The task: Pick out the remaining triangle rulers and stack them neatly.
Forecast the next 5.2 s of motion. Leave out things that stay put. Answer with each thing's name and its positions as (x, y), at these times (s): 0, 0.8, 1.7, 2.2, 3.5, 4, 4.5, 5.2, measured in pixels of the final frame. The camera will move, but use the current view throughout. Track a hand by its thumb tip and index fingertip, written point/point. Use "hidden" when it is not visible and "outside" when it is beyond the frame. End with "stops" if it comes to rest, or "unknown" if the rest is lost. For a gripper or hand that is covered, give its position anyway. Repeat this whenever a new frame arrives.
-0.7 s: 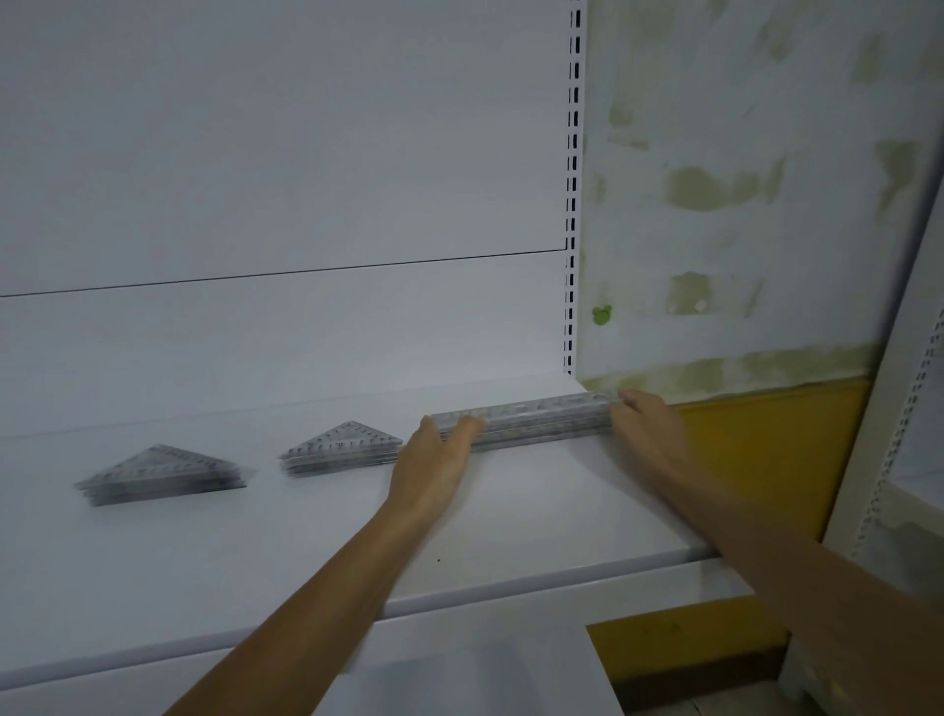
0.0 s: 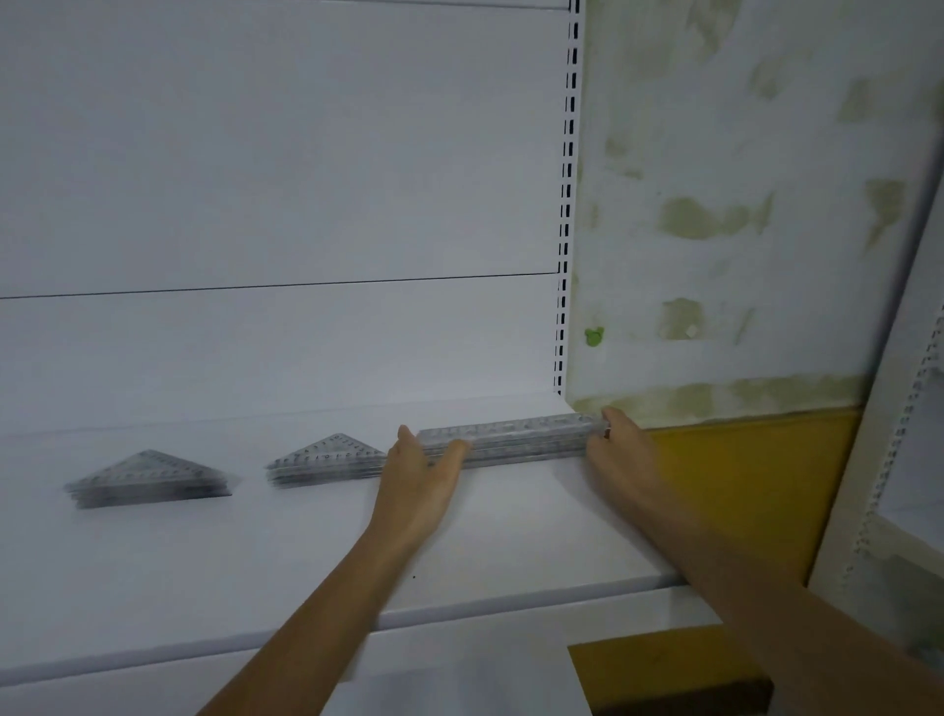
stack of clear straight rulers: (512, 440) (510, 441) (511, 443) (514, 444) (508, 441) (483, 452) stops
left hand: (460, 432)/(402, 415) (461, 441)/(429, 429) (460, 461)/(451, 410) (453, 467)/(440, 441) (449, 451)/(436, 401) (310, 479)/(286, 395) (303, 469)/(298, 410) (305, 464)/(303, 418)
right hand: (597, 431)/(589, 426) (597, 436)/(588, 434) (587, 460)/(564, 417) (583, 457)/(576, 433) (573, 461)/(572, 429) (379, 462)/(365, 396) (362, 482)/(319, 415) (354, 483)/(329, 451)

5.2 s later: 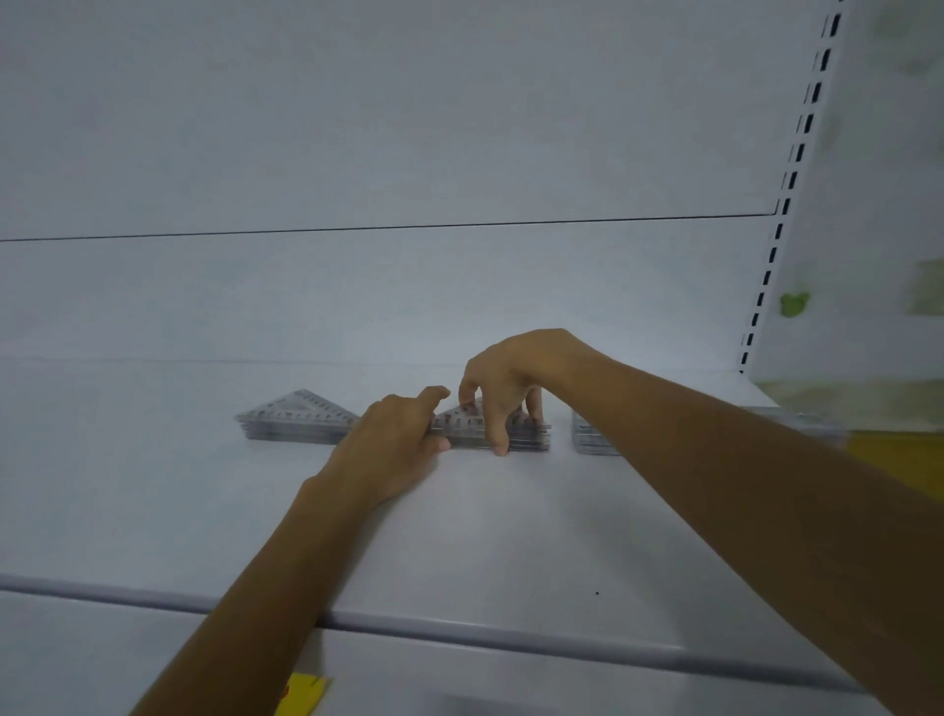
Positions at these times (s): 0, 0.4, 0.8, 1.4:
left hand: (449, 424)/(448, 374) (453, 430)/(450, 376) (390, 371)/(389, 335) (281, 432)/(269, 387)
right hand: (502, 454)/(471, 413) (501, 456)/(471, 412) (465, 444)/(438, 370) (320, 446)/(342, 386)

